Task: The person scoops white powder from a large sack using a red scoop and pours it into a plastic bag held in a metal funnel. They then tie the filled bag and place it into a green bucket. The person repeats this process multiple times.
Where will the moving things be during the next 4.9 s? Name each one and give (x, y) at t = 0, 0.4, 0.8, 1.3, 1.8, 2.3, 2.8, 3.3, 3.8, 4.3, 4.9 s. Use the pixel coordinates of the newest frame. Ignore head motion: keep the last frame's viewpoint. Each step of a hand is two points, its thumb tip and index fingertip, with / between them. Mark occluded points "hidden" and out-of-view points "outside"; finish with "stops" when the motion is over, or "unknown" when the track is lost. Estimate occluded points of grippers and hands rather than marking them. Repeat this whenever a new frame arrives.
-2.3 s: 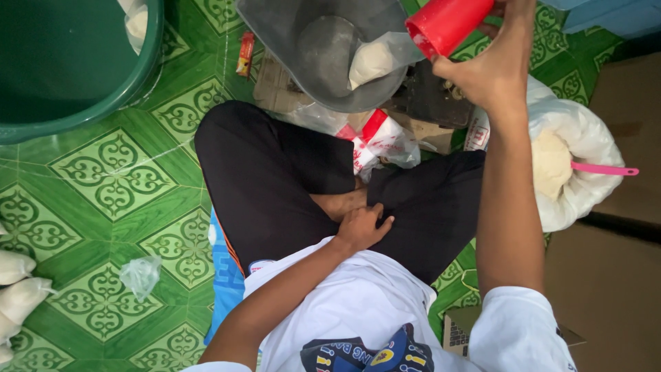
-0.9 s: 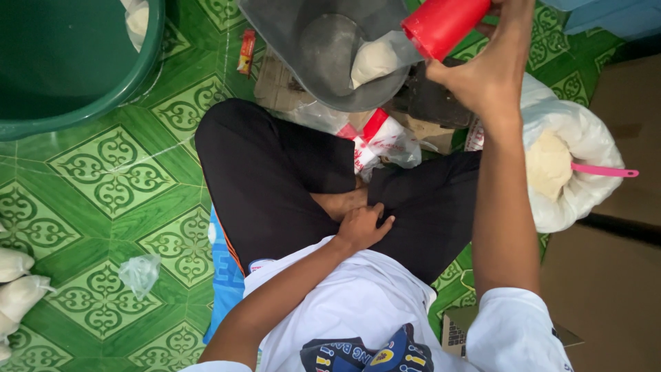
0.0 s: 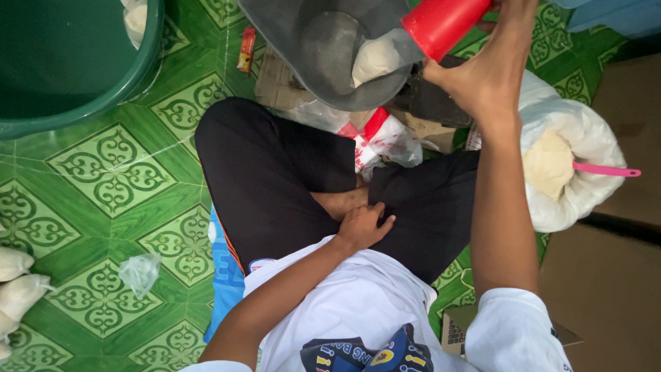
red plastic scoop cup: (444, 23) (448, 24) (472, 25) (529, 75) (592, 147) (569, 175) (590, 168) (572, 165) (574, 170) (570, 167) (592, 164)
left hand: (393, 218)/(380, 216) (393, 219)/(379, 217) (394, 219)/(379, 218) (390, 214)/(378, 216) (381, 209)/(372, 209) stops
right hand: (427, 54)/outside (433, 50)/outside (485, 43)/(498, 12) (551, 87)/(543, 66) (600, 149)/(610, 152) (562, 169)/(580, 181) (564, 174)/(612, 171) (553, 159)/(586, 169) (566, 166)/(584, 175) (575, 167)/(580, 174) (614, 173)/(589, 167)

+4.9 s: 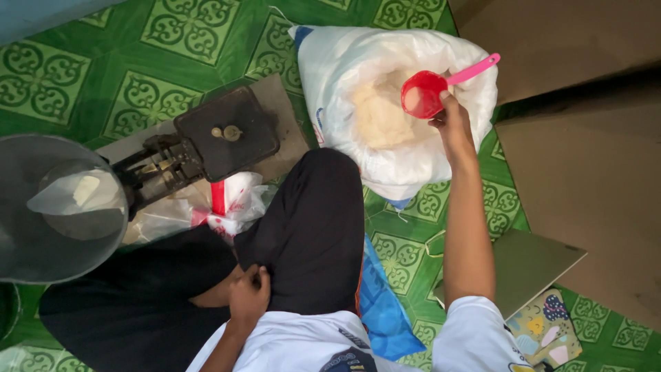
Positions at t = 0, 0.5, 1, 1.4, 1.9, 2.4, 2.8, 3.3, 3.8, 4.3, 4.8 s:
red plastic scoop cup: (424, 94) (419, 97) (424, 93) (428, 89) (413, 84) (295, 100) (147, 137) (56, 173) (42, 192) (32, 200) (19, 207)
left hand: (262, 269)/(261, 283) (262, 269)/(261, 283) (262, 270)/(261, 281) (263, 269)/(261, 280) (265, 268)/(264, 276) (273, 269)/(270, 273) (274, 304)/(267, 279) (274, 318)/(268, 290) (277, 309)/(272, 284) (271, 316)/(267, 290) (269, 315)/(267, 289)
right hand: (445, 94)/(431, 94) (435, 98)/(437, 103) (432, 101)/(443, 86) (436, 100)/(448, 83) (428, 93)/(434, 73) (311, 105)/(317, 79) (160, 152)/(165, 108) (73, 179)/(45, 145) (56, 192)/(12, 165) (54, 202)/outside (45, 207)/outside

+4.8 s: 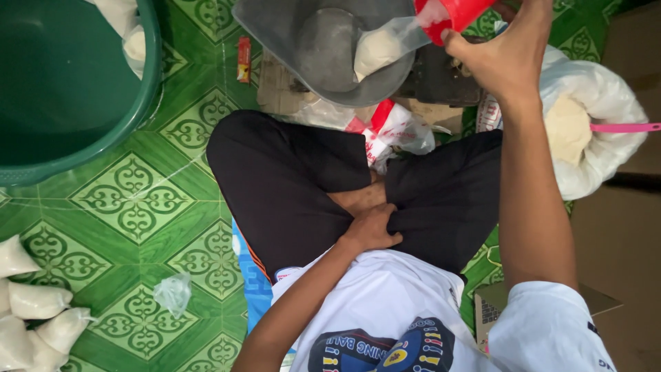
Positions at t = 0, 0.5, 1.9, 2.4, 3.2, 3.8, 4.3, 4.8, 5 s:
red plastic scoop cup: (451, 14) (448, 15) (446, 15) (444, 16) (435, 17) (449, 18) stops
right hand: (453, 28)/outside (446, 30)/outside (444, 31)/outside (436, 32)/outside (434, 37)/outside (447, 31)/outside stops

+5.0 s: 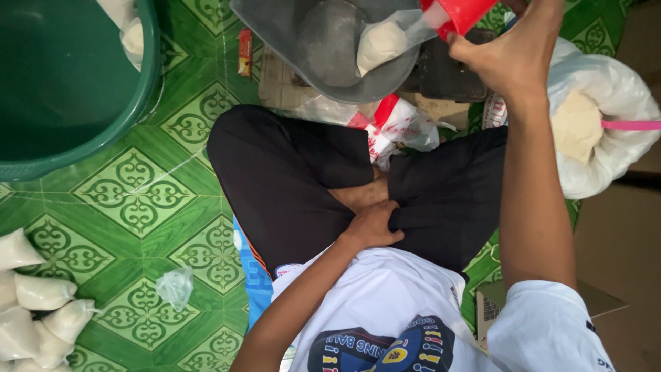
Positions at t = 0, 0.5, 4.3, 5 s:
red plastic scoop cup: (456, 13) (443, 14) (446, 14) (513, 51)
right hand: (454, 25)/outside (438, 27)/outside (446, 24)/outside (546, 59)/(542, 39)

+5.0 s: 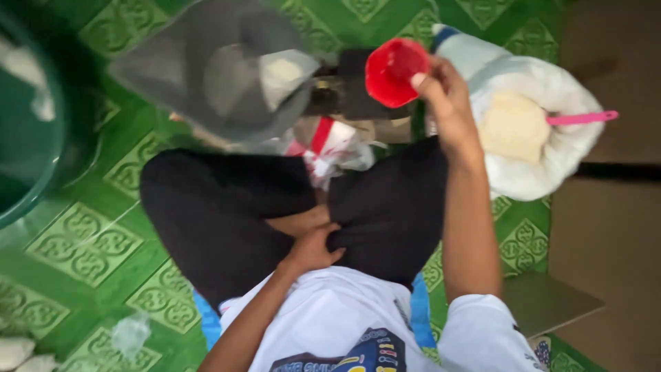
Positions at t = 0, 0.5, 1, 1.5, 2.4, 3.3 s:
red plastic scoop cup: (398, 72) (524, 116) (520, 118) (513, 120) stops
left hand: (343, 248)/(342, 231) (341, 246)/(338, 229) (331, 247)/(327, 229) (334, 247)/(330, 230) (355, 209)/(346, 194) (297, 106)/(285, 76)
right hand: (418, 79)/(416, 59) (538, 119)/(545, 122) (510, 122)/(540, 117) (552, 124)/(556, 139) (408, 145)/(413, 127) (287, 70)/(286, 52)

